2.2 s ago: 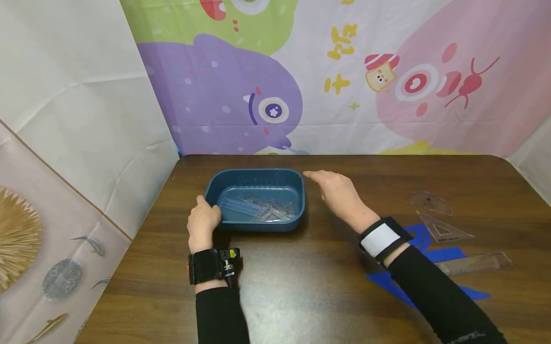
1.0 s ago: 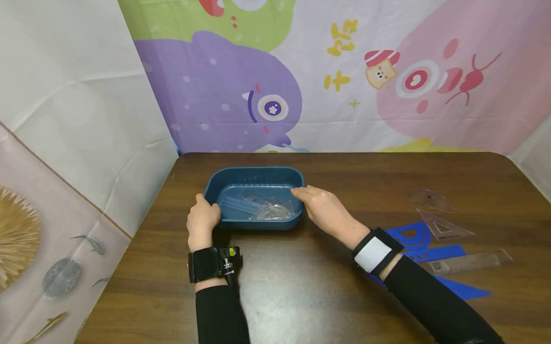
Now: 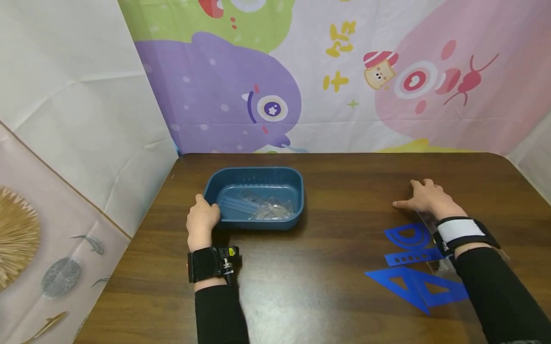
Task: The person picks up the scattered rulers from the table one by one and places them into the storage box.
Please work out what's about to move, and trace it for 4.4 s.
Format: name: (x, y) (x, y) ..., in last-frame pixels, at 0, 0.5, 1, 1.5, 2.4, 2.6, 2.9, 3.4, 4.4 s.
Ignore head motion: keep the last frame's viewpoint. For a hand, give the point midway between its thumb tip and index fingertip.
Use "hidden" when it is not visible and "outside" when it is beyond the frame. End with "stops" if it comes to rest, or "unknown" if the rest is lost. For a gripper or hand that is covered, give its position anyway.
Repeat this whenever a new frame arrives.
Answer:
clear protractor: (418, 198) (407, 195) (400, 193) (370, 162) (272, 207) stops
right hand: (394, 191) (395, 195) (395, 189) (366, 165) (271, 206) (271, 207) (281, 201) (334, 194) (390, 230)

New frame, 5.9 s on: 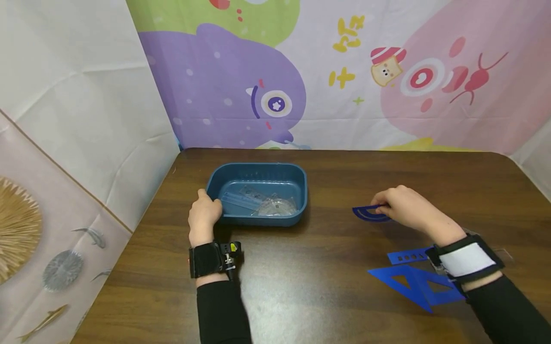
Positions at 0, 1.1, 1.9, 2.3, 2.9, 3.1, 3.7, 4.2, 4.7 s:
blue protractor: (373, 213) (277, 206) (282, 208) stops
clear set square: (445, 228) (445, 228) (440, 226) (439, 225) (436, 218) (423, 218) (333, 185) (270, 204) (267, 208)
right hand: (365, 207) (280, 200) (390, 197) (428, 221) (425, 219) (419, 210) (333, 185) (278, 198) (277, 203)

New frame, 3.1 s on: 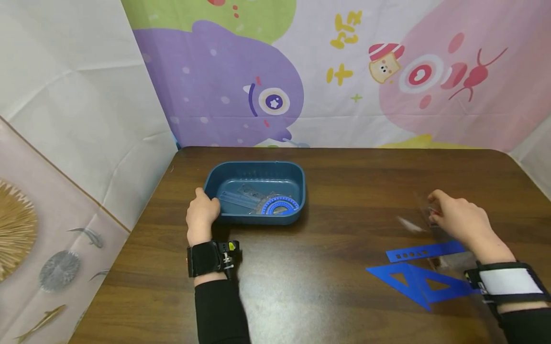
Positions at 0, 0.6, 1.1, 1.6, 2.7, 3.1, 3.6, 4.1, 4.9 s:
clear set square: (422, 216) (331, 183) (268, 203) (265, 207) (270, 207) stops
blue straight ruler: (425, 251) (425, 251) (425, 251) (425, 251) (425, 251) (425, 251) (418, 253) (418, 254) (394, 222)
right hand: (417, 207) (331, 183) (276, 197) (276, 202) (357, 213) (384, 235) (400, 253) (400, 254) (372, 219)

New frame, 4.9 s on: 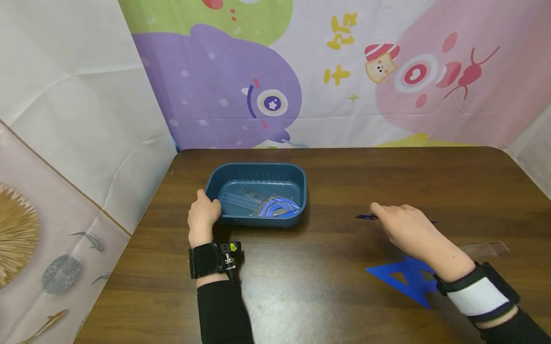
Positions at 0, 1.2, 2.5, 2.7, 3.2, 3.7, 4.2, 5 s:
blue straight ruler: (392, 219) (278, 188) (269, 203) stops
clear straight ruler: (481, 250) (481, 250) (481, 250) (481, 250) (481, 250) (461, 249) (460, 249) (379, 208)
right hand: (370, 217) (257, 193) (318, 191) (356, 196) (452, 234) (452, 249) (455, 249) (378, 205)

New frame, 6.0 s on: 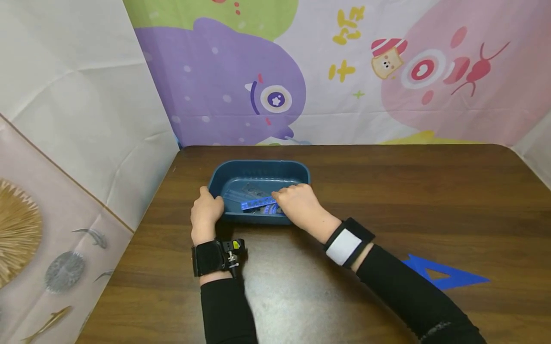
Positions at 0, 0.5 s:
clear straight ruler: (281, 198) (273, 206)

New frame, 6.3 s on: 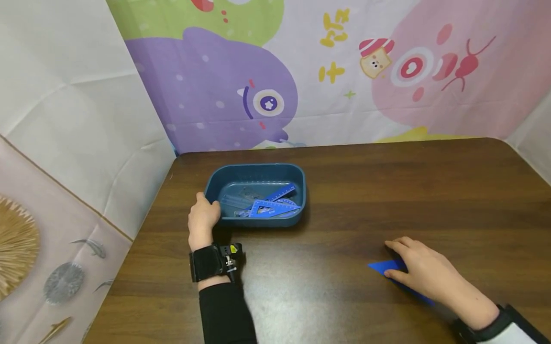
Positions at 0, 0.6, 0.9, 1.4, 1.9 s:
blue isosceles set square: (394, 270) (390, 269) (387, 264) (371, 234) (290, 194)
right hand: (377, 255) (382, 265) (383, 261) (371, 238) (297, 198)

